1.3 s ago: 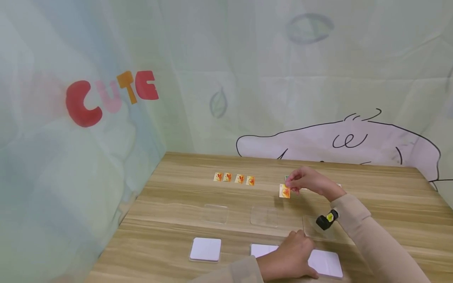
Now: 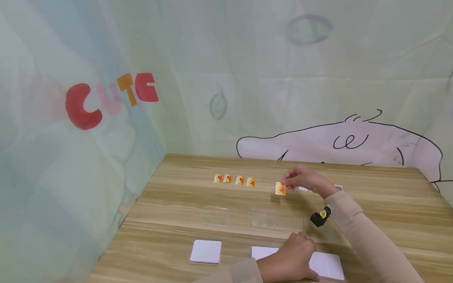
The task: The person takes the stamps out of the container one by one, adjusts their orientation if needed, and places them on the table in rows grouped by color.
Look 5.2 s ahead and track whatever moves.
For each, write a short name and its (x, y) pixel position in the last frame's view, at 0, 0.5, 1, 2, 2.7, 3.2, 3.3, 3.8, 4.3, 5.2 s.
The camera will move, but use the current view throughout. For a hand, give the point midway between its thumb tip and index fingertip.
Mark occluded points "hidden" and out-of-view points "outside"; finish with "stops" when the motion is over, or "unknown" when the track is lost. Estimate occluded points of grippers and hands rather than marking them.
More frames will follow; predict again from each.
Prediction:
orange and yellow stamp: (280, 189) (278, 187) (276, 185) (270, 184) (266, 183) stops
right hand: (274, 183) (271, 182) (269, 179) (263, 179) (259, 178) (259, 178) stops

